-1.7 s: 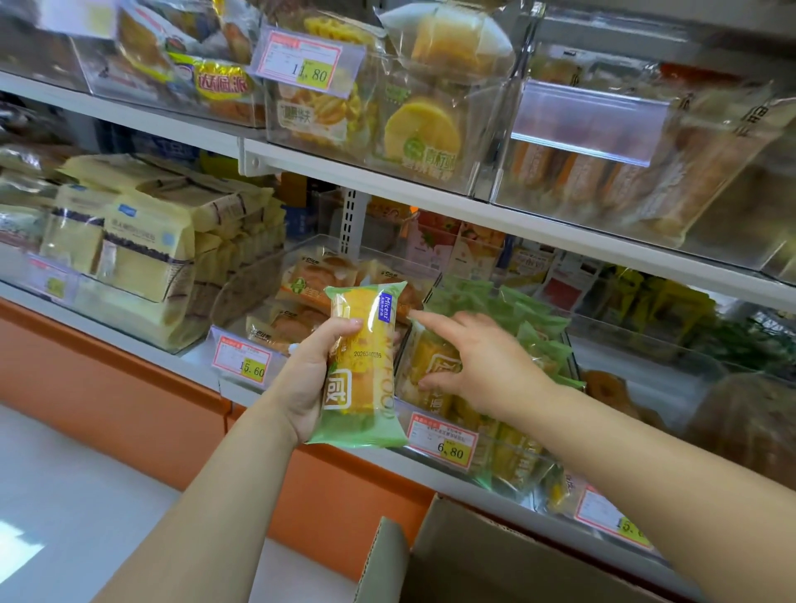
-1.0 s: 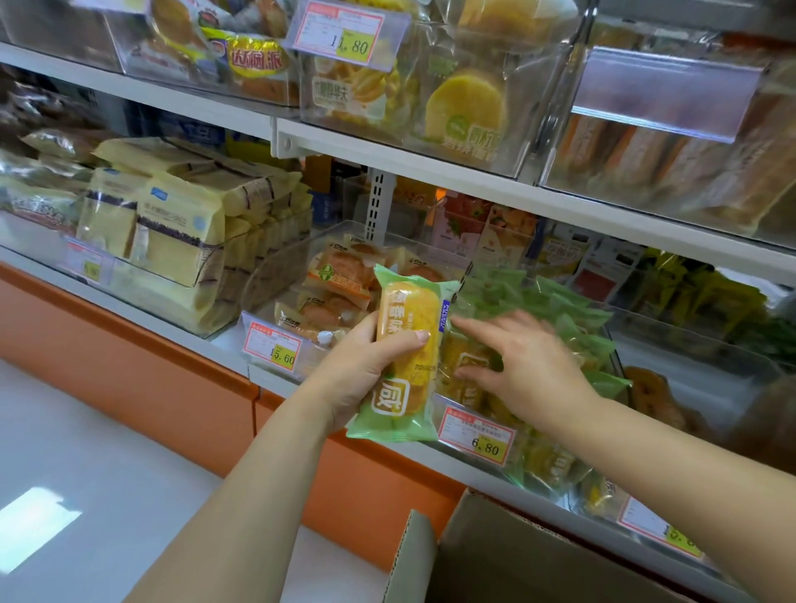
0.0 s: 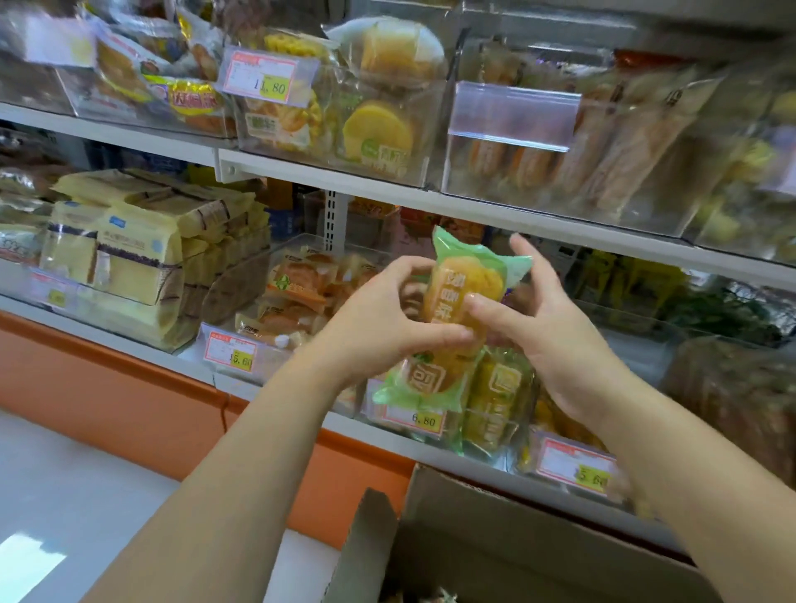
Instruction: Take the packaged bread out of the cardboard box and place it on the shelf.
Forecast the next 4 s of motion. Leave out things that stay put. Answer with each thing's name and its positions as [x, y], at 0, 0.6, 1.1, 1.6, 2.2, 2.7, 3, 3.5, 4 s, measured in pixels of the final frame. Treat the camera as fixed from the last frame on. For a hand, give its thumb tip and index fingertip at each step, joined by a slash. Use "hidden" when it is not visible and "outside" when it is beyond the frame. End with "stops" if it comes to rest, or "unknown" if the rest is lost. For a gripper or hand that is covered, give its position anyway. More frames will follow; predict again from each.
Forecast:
green-wrapped bread packet: [455, 321] [520, 383] [535, 324] [522, 340] [519, 347] [537, 318] [495, 363] [489, 381] [490, 387]
left hand: [481, 338]/[453, 271] [515, 318]/[507, 287] [471, 293]/[466, 295] [428, 378]/[418, 309] [467, 374]/[462, 310] [458, 364]/[455, 327] [459, 367]/[456, 326] [462, 371]/[463, 325] [461, 370]/[463, 322]
right hand: [468, 301]/[496, 241] [500, 354]/[502, 302] [589, 342]/[579, 316] [525, 312]/[520, 266] [525, 305]/[535, 272] [560, 287]/[566, 256] [501, 347]/[499, 317] [488, 365]/[485, 341] [487, 383]/[492, 320]

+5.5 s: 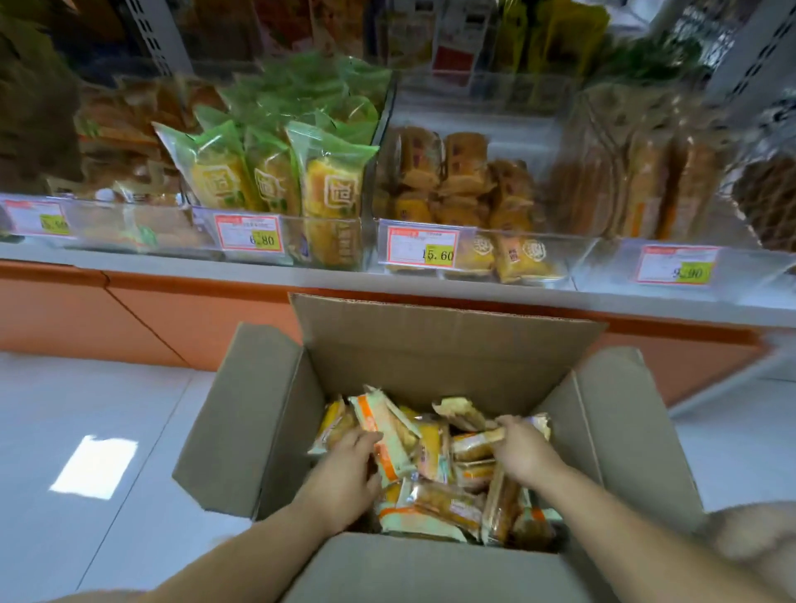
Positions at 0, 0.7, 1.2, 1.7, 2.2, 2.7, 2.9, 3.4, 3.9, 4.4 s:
orange-striped waffle bread packet: [381, 435] [378, 422] [374, 430] [402, 436] [480, 371] [617, 140] [591, 174] [626, 164] [724, 163] [659, 202]
orange-striped waffle bread packet: [400, 420] [402, 418] [419, 427] [448, 432] [535, 375] [741, 146] [630, 191] [636, 198] [622, 201] [622, 201]
left hand: [383, 468]/[383, 424] [405, 439]/[367, 423] [388, 405]/[404, 432] [433, 434]/[435, 432] [521, 385]/[509, 352] [676, 152]/[651, 110] [639, 167]/[615, 143] [679, 160]/[654, 125] [726, 132]/[691, 91] [601, 187]/[601, 142]
right hand: [499, 443]/[496, 421] [399, 448]/[403, 436] [436, 462]/[416, 425] [443, 445]/[440, 428] [522, 400]/[519, 370] [703, 176]/[721, 141] [618, 230]/[624, 212] [646, 203]/[645, 180] [700, 208]/[713, 177] [641, 239]/[660, 225]

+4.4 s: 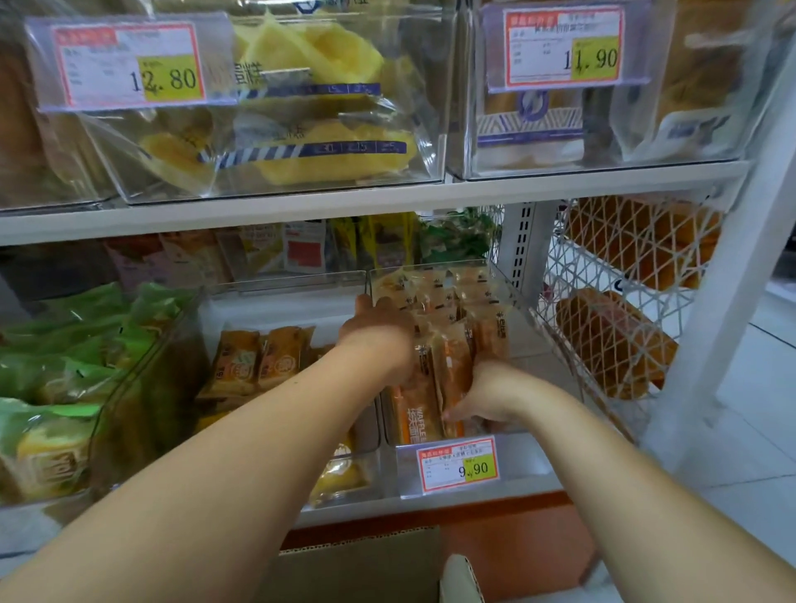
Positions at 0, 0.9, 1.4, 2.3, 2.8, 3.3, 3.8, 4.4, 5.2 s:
orange-striped waffle bread packet: outside outside outside outside outside [328, 577] [400, 357] [434, 393] [419, 419]
orange-striped waffle bread packet: outside outside outside outside outside [472, 413] [506, 370] [508, 353] [508, 353]
left hand: [397, 373]/[393, 327] [282, 578]/[307, 539] outside outside outside [312, 531]/[323, 499] [393, 307]/[392, 297] [423, 354]/[399, 306] [323, 523]/[342, 476]
right hand: [444, 421]/[459, 401] [372, 539]/[399, 544] outside outside outside [506, 374]/[541, 338] [497, 346]/[491, 315] [423, 431]/[423, 381] [392, 428]/[434, 445]

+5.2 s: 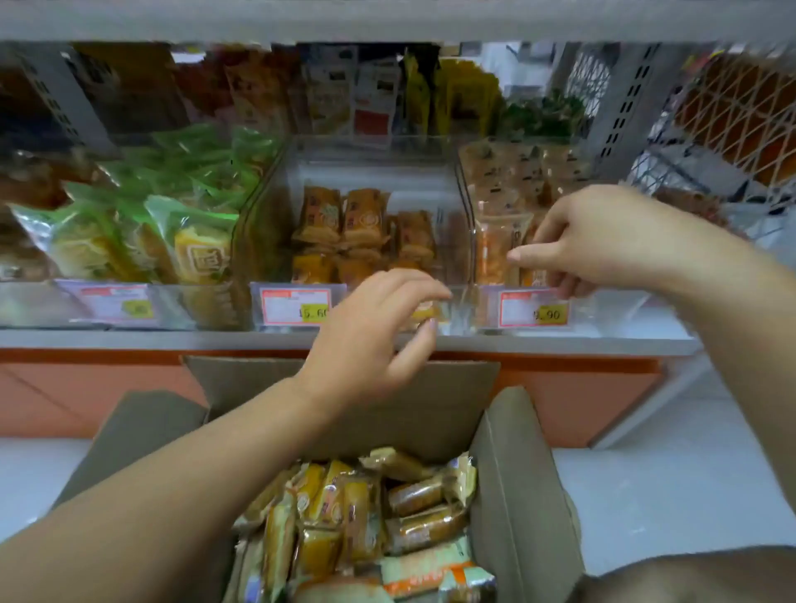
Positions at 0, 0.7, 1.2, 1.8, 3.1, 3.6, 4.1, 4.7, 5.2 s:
orange-striped waffle bread packet: [342, 591] [342, 591] [345, 590] [317, 533] [456, 341] [500, 338] [579, 240] [595, 259] [596, 258]
orange-striped waffle bread packet: [425, 568] [425, 568] [419, 572] [385, 563] [623, 178] [542, 253] [545, 253] stops
left hand: [433, 322]/[446, 293] [337, 576]/[339, 546] [328, 593]/[325, 576] [308, 519]/[304, 530] [440, 376]/[441, 300] [484, 346]/[496, 279] [596, 193]/[593, 111] [557, 245]/[556, 204] [556, 252]/[561, 187]
right hand: [499, 256]/[532, 279] [411, 552]/[408, 520] [414, 566]/[409, 540] [355, 561]/[366, 543] [595, 196]/[616, 170] [533, 273]/[558, 274] [598, 238]/[610, 201] [595, 256]/[649, 168] [577, 260]/[613, 172]

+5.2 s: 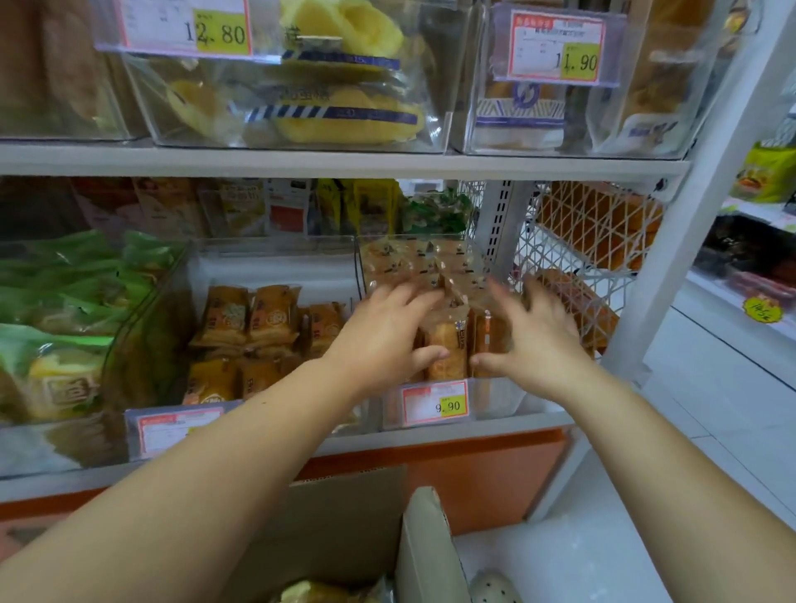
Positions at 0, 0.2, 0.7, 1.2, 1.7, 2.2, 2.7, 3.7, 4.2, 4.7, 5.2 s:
yellow cake packet: outside outside outside outside outside outside outside [112, 425] [127, 405] [235, 335] [210, 357]
yellow cake packet: [312, 597] [312, 597] [312, 597] [312, 597] outside outside outside [334, 298] stops
left hand: [448, 345]/[445, 287] [332, 474]/[352, 445] outside outside outside outside outside [111, 381]/[113, 368] [106, 355]/[108, 345] [105, 403]/[108, 349] [145, 510]/[170, 483]
right hand: [468, 350]/[486, 271] [410, 377]/[401, 350] outside outside outside/[312, 581] outside outside/[300, 589] [304, 289]/[325, 279] [125, 386]/[117, 331] [187, 350]/[228, 298] [155, 423]/[167, 437]

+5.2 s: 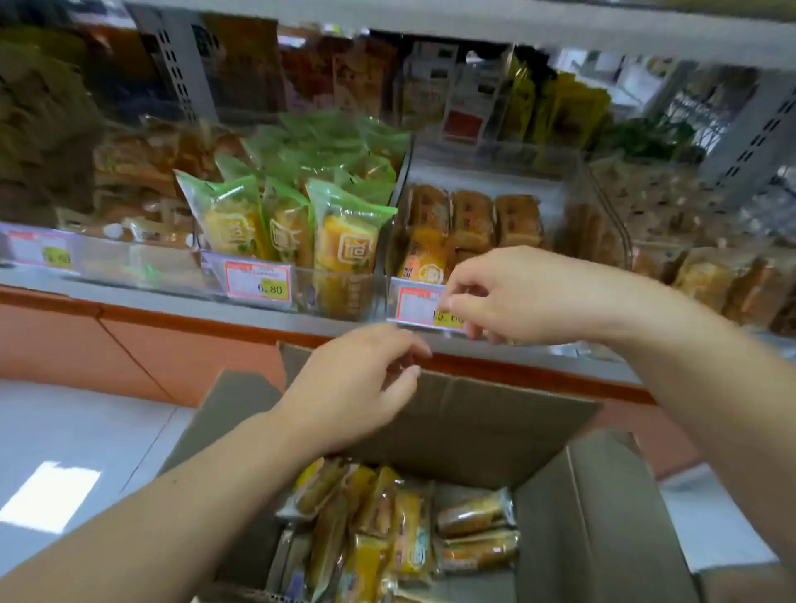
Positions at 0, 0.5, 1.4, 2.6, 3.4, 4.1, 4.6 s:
yellow cake packet: [379, 501] [379, 501] [396, 505] [378, 329] [445, 270] [527, 276] [532, 285]
yellow cake packet: [410, 532] [410, 532] [423, 539] [544, 216] [498, 251] [474, 269] [474, 269]
left hand: [419, 366]/[429, 351] [382, 532]/[389, 496] [400, 518]/[389, 508] [399, 315]/[379, 300] [433, 238]/[444, 244] [452, 307]/[450, 247] [395, 489]/[411, 458]
right hand: [447, 295]/[442, 310] [466, 513]/[465, 508] [423, 542]/[425, 533] [541, 202]/[550, 185] [465, 235]/[454, 222] [539, 281]/[540, 245] [493, 483]/[481, 475]

